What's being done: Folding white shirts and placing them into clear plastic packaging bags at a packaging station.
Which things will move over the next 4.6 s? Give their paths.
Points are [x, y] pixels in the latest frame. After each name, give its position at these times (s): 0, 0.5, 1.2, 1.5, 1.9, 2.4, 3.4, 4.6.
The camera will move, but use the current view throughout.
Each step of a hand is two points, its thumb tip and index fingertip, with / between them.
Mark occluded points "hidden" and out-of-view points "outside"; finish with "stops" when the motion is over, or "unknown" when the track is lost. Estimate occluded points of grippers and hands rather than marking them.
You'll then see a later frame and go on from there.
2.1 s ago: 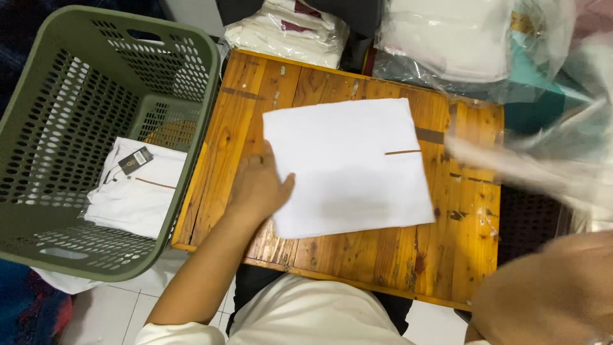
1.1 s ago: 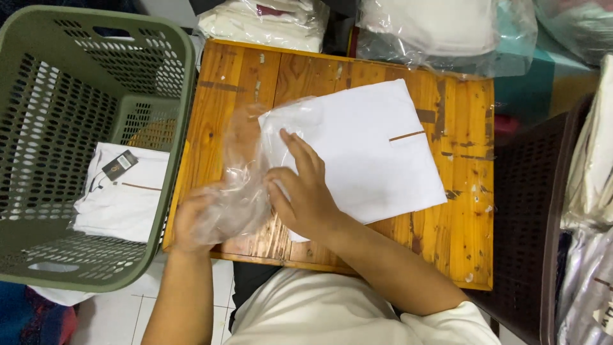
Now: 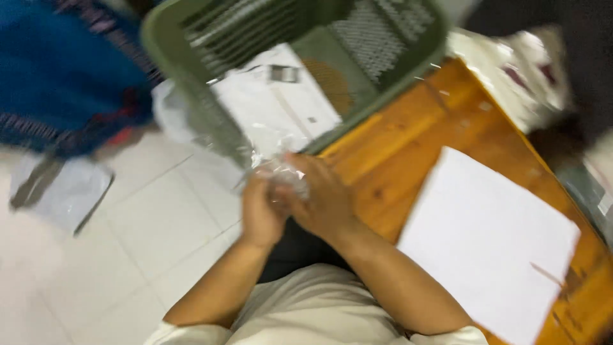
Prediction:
white shirt with brown stripe and black tag: [488, 244] [488, 244] [488, 244] [488, 244] [488, 244] [488, 244] [510, 242] [558, 265]
crinkled clear plastic bag: [283, 174] [183, 180] [204, 139] [191, 135] [190, 135] [183, 137] hidden hidden
left hand: [269, 175]/[274, 173] [175, 167]/[189, 157] [203, 178]/[185, 158] [196, 174]/[178, 153] [192, 173]/[181, 151] [142, 169]/[136, 164] [464, 224]/[469, 179] [501, 252]/[528, 236]
right hand: [279, 193]/[285, 161] [195, 196]/[194, 169] [213, 170]/[221, 161] [201, 157]/[210, 151] [192, 162]/[214, 177] [220, 242]/[211, 224] [490, 259]/[512, 252] [535, 243]/[501, 231]

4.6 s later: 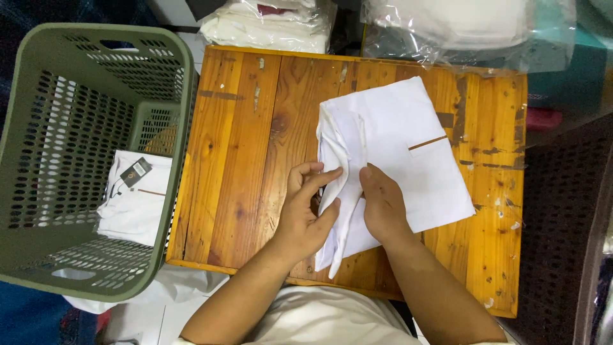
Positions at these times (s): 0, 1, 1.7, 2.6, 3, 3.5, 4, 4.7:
white shirt with brown stripe and black tag: [393, 168] [385, 193] [387, 157] [362, 165] stops
left hand: [335, 200]/[340, 171] [303, 203]/[313, 164] [304, 174]/[301, 159] [298, 161]/[302, 132] [324, 135]/[326, 129] [352, 154]/[341, 121] stops
right hand: [363, 165]/[352, 166] [358, 213]/[359, 202] [576, 223]/[495, 171] [428, 156]/[446, 144] [425, 160]/[440, 146] [424, 158]/[440, 145] [442, 50]/[448, 35] [444, 50]/[447, 49]

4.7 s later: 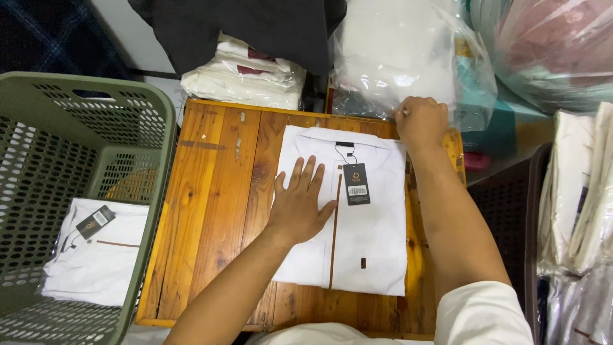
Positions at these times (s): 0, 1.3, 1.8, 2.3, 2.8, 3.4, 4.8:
flat clear packaging bag: [407, 81] [415, 105] [354, 163] [301, 195] [271, 199] [263, 191] [243, 162]
left hand: [335, 201]/[321, 168] [337, 203]/[329, 172] [311, 222]/[277, 167] [233, 256]/[237, 249] [226, 263]/[233, 254] [236, 259]/[240, 244] [233, 206]/[236, 200]
right hand: [399, 111]/[401, 110] [452, 133]/[455, 133] [337, 228]/[334, 226] [273, 265]/[273, 241] [377, 133]/[395, 117] [389, 109]/[404, 91] [389, 210]/[404, 177]

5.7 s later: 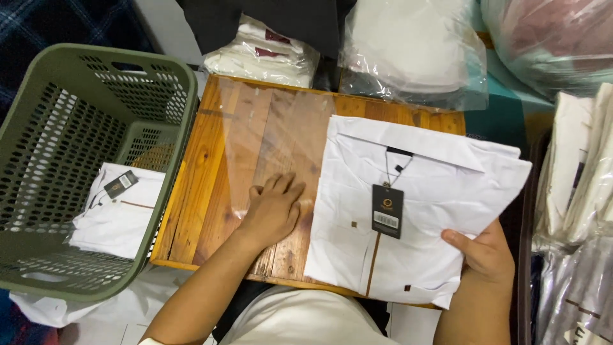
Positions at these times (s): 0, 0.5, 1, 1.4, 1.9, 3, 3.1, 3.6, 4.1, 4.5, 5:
white shirt with brown stripe and black tag: [402, 209] [341, 178] [312, 173] [312, 174] [309, 172] [307, 164] [309, 165] [310, 171] [311, 172] [309, 173] [307, 165]
flat clear packaging bag: [278, 158] [307, 167] stops
left hand: [295, 201]/[302, 182] [283, 185]/[282, 180] [258, 179]/[253, 176] [255, 179]/[247, 178] [251, 180]/[247, 180] [252, 164]/[248, 152] [251, 167]/[247, 157] [245, 135]/[240, 134] [248, 129]/[240, 127] [250, 119]/[242, 117] [236, 113]/[246, 114]
right hand: [447, 234]/[459, 195] [383, 170]/[403, 132] [346, 146]/[360, 139] [356, 151]/[372, 150] [354, 154]/[361, 148] [363, 143]/[369, 135] [364, 145]/[367, 138] [351, 123]/[363, 120] [357, 118]/[362, 118] [351, 108]/[357, 109] [356, 102]/[352, 104]

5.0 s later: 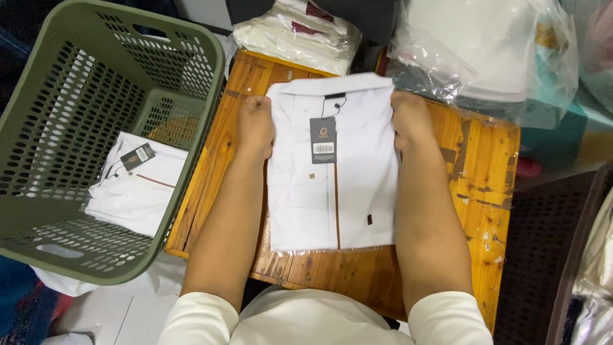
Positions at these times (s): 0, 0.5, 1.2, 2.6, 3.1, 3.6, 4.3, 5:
flat clear packaging bag: [332, 167] [332, 167] [332, 167] [336, 161] [332, 161] [332, 158] [340, 157] [339, 161]
left hand: [263, 102]/[273, 103] [279, 131]/[269, 125] [274, 140]/[265, 131] [280, 167]/[268, 154] [285, 166]/[269, 141] [318, 170]/[304, 140] [282, 184]/[263, 162] [293, 181]/[275, 167]
right hand: [396, 101]/[390, 102] [392, 96]/[392, 102] [391, 133]/[396, 126] [398, 141]/[400, 133] [392, 143]/[396, 134] [397, 143]/[402, 133] [397, 161]/[403, 157] [389, 158]/[407, 150]

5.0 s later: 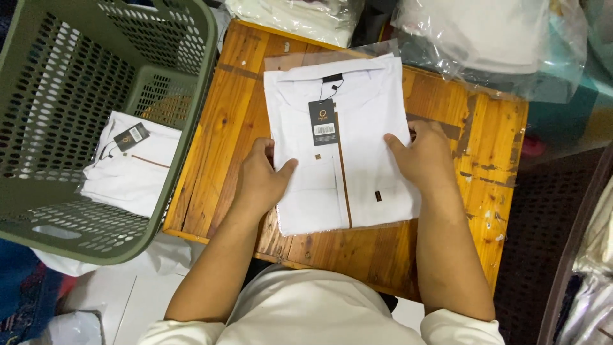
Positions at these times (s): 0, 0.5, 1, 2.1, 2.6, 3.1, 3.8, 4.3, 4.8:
white shirt with brown stripe and black tag: [341, 146] [342, 149] [372, 147] [367, 155] [367, 158] [372, 157] [301, 135] [289, 137] [298, 139]
flat clear packaging bag: [339, 140] [328, 147] stops
left hand: [292, 161]/[273, 146] [311, 159]/[304, 133] [338, 174]/[362, 154] [228, 109]/[205, 99] [299, 126]/[261, 99] [273, 116]/[269, 113] [24, 54]/[7, 52] unknown
right hand: [391, 137]/[410, 128] [322, 169]/[351, 138] [395, 154]/[404, 148] [458, 228]/[467, 213] [474, 205]/[507, 196] [450, 193]/[480, 170] [414, 193]/[432, 166] [459, 187]/[469, 182] [445, 179]/[451, 169]

